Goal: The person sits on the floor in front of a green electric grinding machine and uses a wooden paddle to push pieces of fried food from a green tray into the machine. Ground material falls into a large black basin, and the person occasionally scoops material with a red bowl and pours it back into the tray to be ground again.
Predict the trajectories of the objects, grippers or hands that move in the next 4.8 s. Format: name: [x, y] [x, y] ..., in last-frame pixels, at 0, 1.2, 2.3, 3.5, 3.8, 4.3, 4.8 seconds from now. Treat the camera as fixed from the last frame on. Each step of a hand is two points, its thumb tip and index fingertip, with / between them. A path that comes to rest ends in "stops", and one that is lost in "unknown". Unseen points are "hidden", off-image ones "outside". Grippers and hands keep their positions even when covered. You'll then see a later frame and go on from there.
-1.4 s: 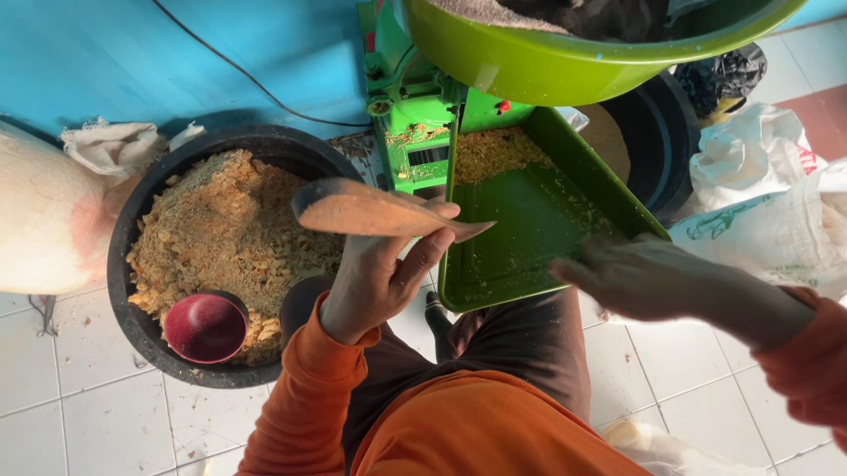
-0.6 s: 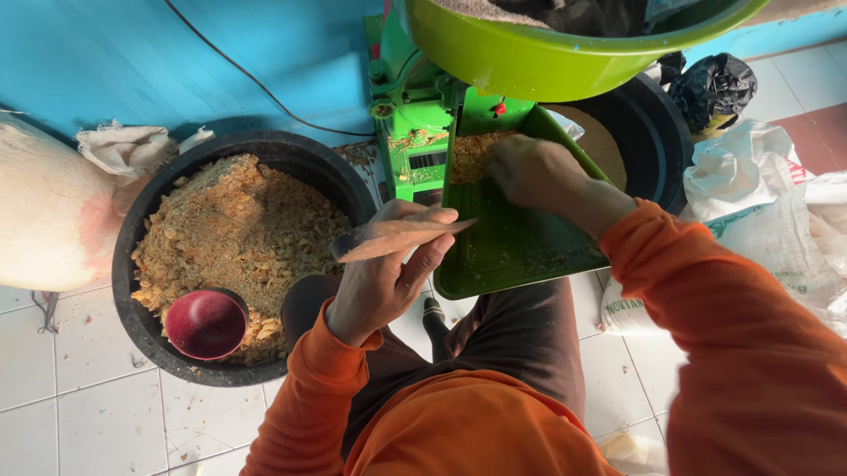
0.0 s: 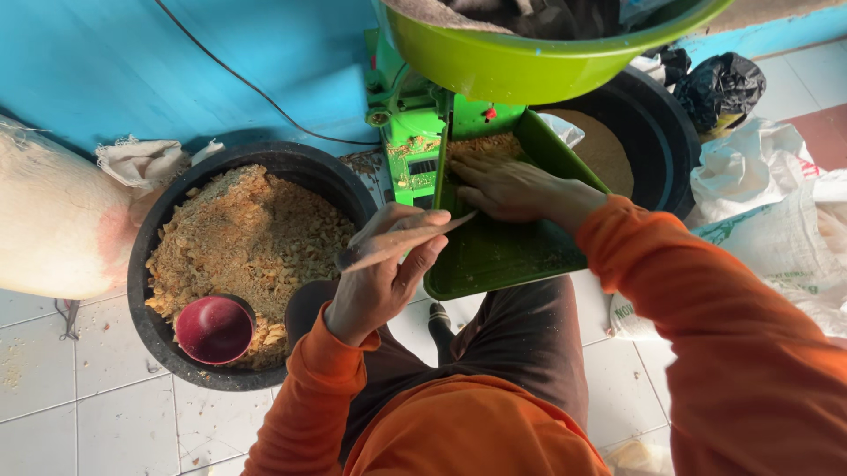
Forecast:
wooden paddle: [404, 241] [603, 214] [555, 201] [542, 203] [606, 219] [549, 210] [561, 190]
left hand: [444, 242]/[444, 224] [498, 244]/[486, 236] [480, 234]/[477, 234] [486, 240]/[480, 238] stops
right hand: [462, 191]/[458, 161] [685, 241]/[708, 233] [590, 243]/[612, 234] [573, 243]/[590, 238] [664, 255]/[690, 255] [590, 243]/[610, 238] [606, 234]/[624, 227]

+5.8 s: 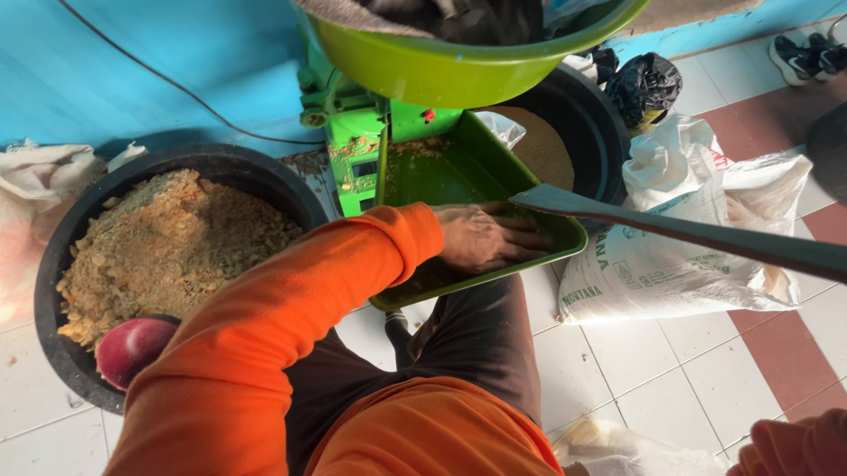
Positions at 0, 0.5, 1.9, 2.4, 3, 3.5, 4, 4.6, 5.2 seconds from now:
wooden paddle: [701, 234] [663, 241] [495, 191] [491, 197] [506, 207] [483, 198] [477, 200] [506, 207] [554, 216]
left hand: [516, 271]/[558, 263] [448, 203]/[446, 182] [422, 234]/[417, 238] [421, 235]/[416, 238] [427, 241]/[419, 237] [419, 239]/[421, 235] [420, 236]/[425, 231] [425, 238]/[424, 236] [425, 241]/[421, 240]
right hand: [696, 376]/[715, 362] [700, 325]/[719, 312] [515, 226]/[526, 219] [511, 234]/[522, 227] [525, 238]/[538, 232] [503, 238]/[512, 231] [493, 240]/[504, 232] [530, 245]/[545, 238] [598, 249]/[614, 249]

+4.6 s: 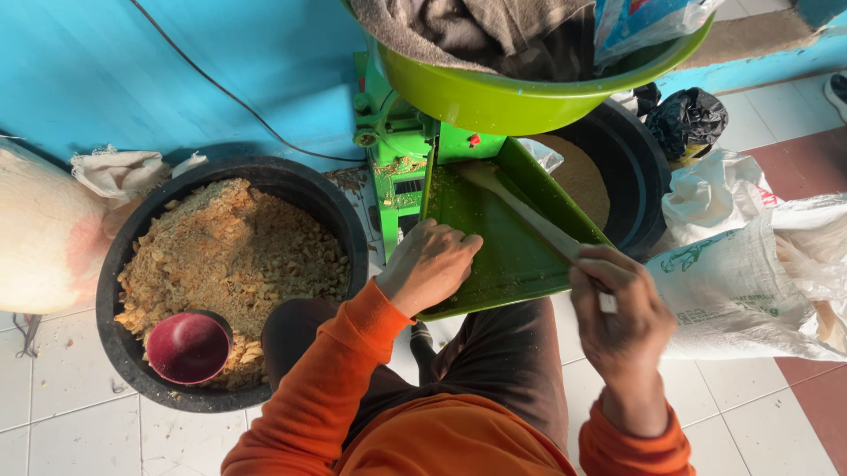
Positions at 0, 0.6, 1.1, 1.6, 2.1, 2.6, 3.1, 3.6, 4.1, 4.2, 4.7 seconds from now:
wooden paddle: [545, 230] [592, 242] [547, 249] [567, 234] [515, 223] [562, 237] [572, 208] [519, 168] [480, 146] stops
red bowl with black outside: [188, 348] [188, 348] [188, 348] [188, 348] [188, 348] [188, 348] [188, 348] [188, 348] [188, 348] [189, 346] [224, 341]
left hand: [465, 255]/[464, 253] [465, 258]/[461, 257] [462, 258]/[459, 261] [465, 258]/[460, 262] [460, 257]/[458, 259] [468, 261]/[459, 259] [482, 272]/[477, 271] [487, 275]/[461, 284] [201, 320]/[192, 313] [157, 332]/[136, 329] [143, 351]/[139, 343]
right hand: [570, 267]/[587, 261] [639, 275]/[656, 276] [588, 289]/[603, 286] [599, 264]/[611, 260] [526, 264]/[531, 255] [621, 280]/[632, 275] [671, 246]/[676, 246] [619, 197]/[620, 189] [511, 305]/[513, 305] [439, 324]/[436, 311] [169, 340]/[196, 304]

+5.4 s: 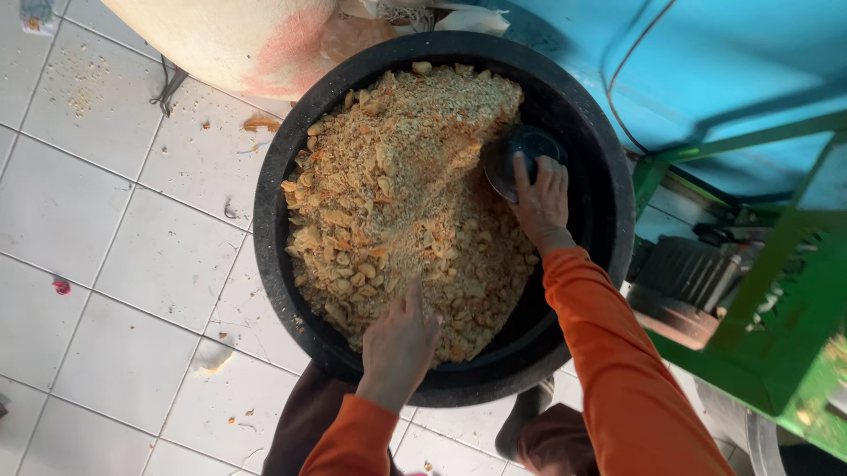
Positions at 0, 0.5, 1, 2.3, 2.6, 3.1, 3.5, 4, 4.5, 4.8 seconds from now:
red bowl with black outside: [523, 163] [507, 204] [509, 248] [489, 300] [488, 307] [489, 329] [511, 338] [555, 415] outside outside
heap of fried food pieces: hidden hidden [476, 254] [482, 411] outside outside outside outside hidden hidden
left hand: [438, 319]/[408, 276] [459, 340]/[436, 291] [453, 345]/[436, 295] [433, 350]/[428, 273] [475, 447]/[436, 334] outside/[576, 405] outside/[557, 475] unknown
right hand: [509, 188]/[513, 146] [506, 225]/[499, 174] [506, 260]/[497, 233] [538, 361]/[513, 297] [577, 395]/[537, 329] outside/[549, 402] outside/[604, 454] outside unknown

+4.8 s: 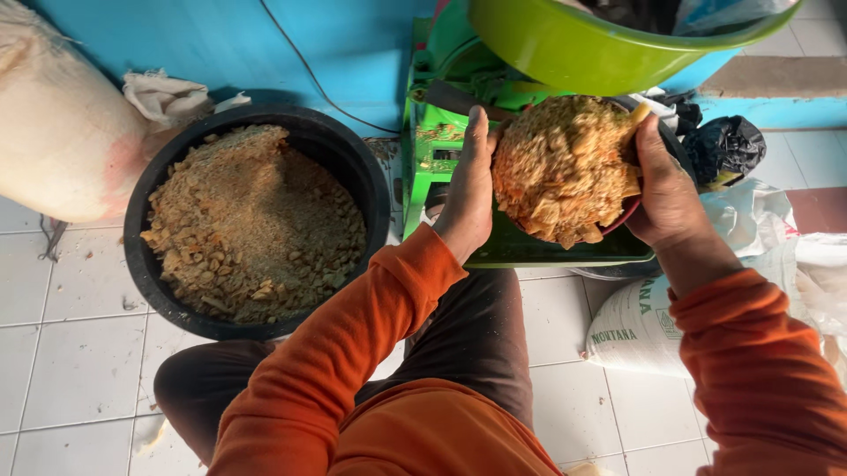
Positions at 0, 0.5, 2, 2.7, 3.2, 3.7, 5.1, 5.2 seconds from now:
red bowl with black outside: [569, 175] [575, 160] [599, 160] [565, 142] [457, 87] [240, 144] [256, 277] [258, 280]
heap of fried food pieces: [566, 168] [561, 191] [527, 210] [527, 210] [527, 210] [524, 219] [542, 196] [542, 196]
left hand: [473, 112]/[517, 113] [486, 123]/[493, 132] [496, 147]/[505, 127] [487, 145]/[490, 137] [393, 124]/[395, 134] [210, 177]/[240, 194] [256, 282]/[259, 289] [264, 285]/[263, 291]
right hand: [650, 117]/[595, 108] [588, 195]/[602, 143] [591, 239]/[623, 188] [590, 244]/[638, 155] [535, 234]/[512, 201] [524, 224]/[493, 204] [612, 154]/[621, 119] [610, 159]/[614, 125]

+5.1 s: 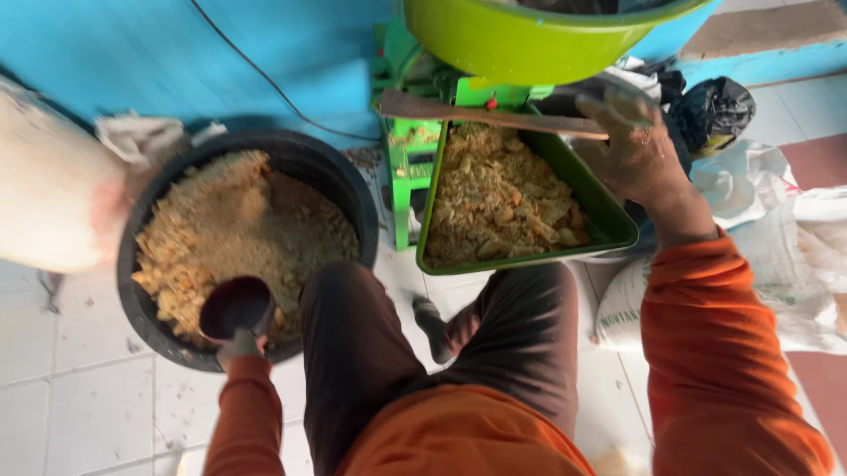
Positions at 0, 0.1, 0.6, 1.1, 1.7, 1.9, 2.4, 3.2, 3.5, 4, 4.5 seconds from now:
wooden paddle: [496, 119] [496, 119] [517, 123] [550, 139] [589, 135] [578, 134] [550, 149] [590, 158] [603, 148] [579, 160] [546, 152]
heap of fried food pieces: [500, 198] [500, 198] [500, 198] [500, 198] [500, 198] [500, 198] [503, 195] [515, 197] [517, 194] [512, 196] [506, 193]
left hand: [241, 314]/[247, 320] [250, 317]/[252, 321] [306, 217]/[308, 205] [472, 208]/[467, 178] [473, 212]/[465, 185] [473, 213]/[465, 185] [473, 212]/[466, 184] [470, 217]/[467, 189] [471, 218]/[468, 191] stops
right hand: [577, 140]/[580, 104] [575, 146]/[574, 111] [592, 162]/[607, 141] [624, 151]/[661, 133] [640, 142]/[682, 146] [621, 139]/[664, 139] [580, 170]/[617, 166] [630, 190]/[665, 190] [640, 164]/[680, 162] [620, 190]/[654, 190] [583, 178]/[621, 179]

